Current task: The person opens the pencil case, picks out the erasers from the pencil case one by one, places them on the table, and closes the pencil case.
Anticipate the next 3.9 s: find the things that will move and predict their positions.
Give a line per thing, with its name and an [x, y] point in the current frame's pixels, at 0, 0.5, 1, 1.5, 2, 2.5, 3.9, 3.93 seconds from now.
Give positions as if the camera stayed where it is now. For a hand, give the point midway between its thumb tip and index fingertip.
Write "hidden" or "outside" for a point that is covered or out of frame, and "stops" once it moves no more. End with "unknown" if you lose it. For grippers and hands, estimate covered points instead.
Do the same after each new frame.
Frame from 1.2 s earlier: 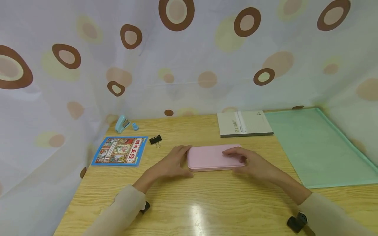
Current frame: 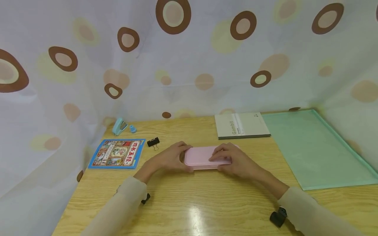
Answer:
left hand: [198, 157] [197, 156] [197, 156] [196, 155] [197, 155] [197, 156] [193, 150] [193, 151]
right hand: [217, 163] [218, 161] [218, 161] [217, 160] [218, 160] [218, 158] [239, 135] [239, 135]

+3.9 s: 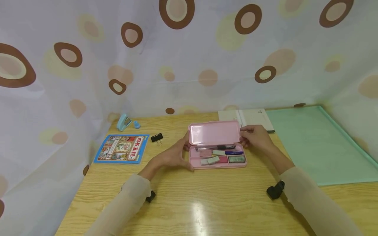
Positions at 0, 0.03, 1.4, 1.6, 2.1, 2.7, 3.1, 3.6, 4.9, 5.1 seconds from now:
pale greenish-white eraser: [219, 153] [219, 153] [219, 153] [219, 153] [218, 152] [219, 151] [228, 146] [249, 137] hidden hidden
right hand: [242, 131] [242, 131] [235, 142] [229, 147] [225, 150] [225, 150] [234, 144] [255, 138] [234, 143] [226, 146]

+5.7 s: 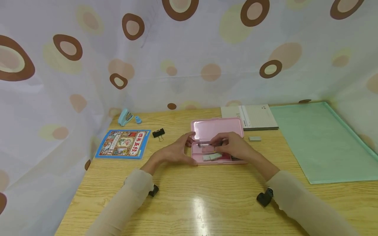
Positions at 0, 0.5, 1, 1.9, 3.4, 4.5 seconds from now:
light pink eraser: [208, 149] [208, 149] [209, 149] [243, 137] [271, 136] [272, 137]
right hand: [216, 146] [214, 147] [213, 147] [245, 134] [264, 132] [221, 152]

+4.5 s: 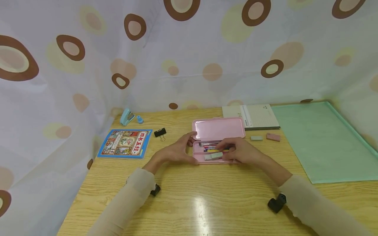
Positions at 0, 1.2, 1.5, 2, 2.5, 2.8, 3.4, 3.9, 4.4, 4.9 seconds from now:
off-white eraser: [217, 155] [232, 146] [251, 141] [261, 145] [258, 146] stops
right hand: [222, 151] [237, 146] [254, 140] [263, 143] [261, 143] [253, 146] [245, 155] stops

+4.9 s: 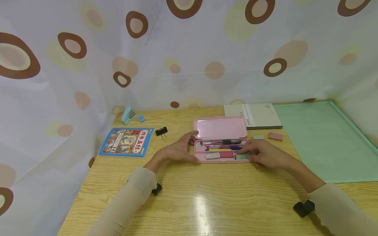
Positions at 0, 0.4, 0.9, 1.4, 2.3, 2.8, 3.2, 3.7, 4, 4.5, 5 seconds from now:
green patterned eraser: [242, 156] [242, 156] [241, 156] [248, 150] [281, 148] stops
right hand: [244, 154] [244, 154] [244, 154] [251, 146] [282, 143] [280, 138] [266, 141] [242, 151] [233, 155] [231, 156] [229, 156]

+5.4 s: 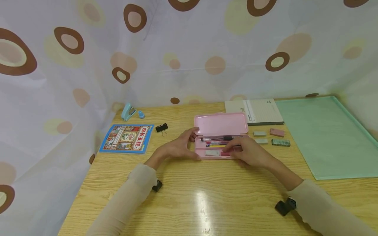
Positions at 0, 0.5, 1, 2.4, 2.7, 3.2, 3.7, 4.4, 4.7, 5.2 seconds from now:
dark pink eraser: [227, 153] [228, 153] [245, 147] [264, 151] stops
right hand: [229, 151] [232, 150] [249, 143] [261, 142] [241, 148] [222, 153] [219, 152] [218, 152] [218, 152] [226, 148]

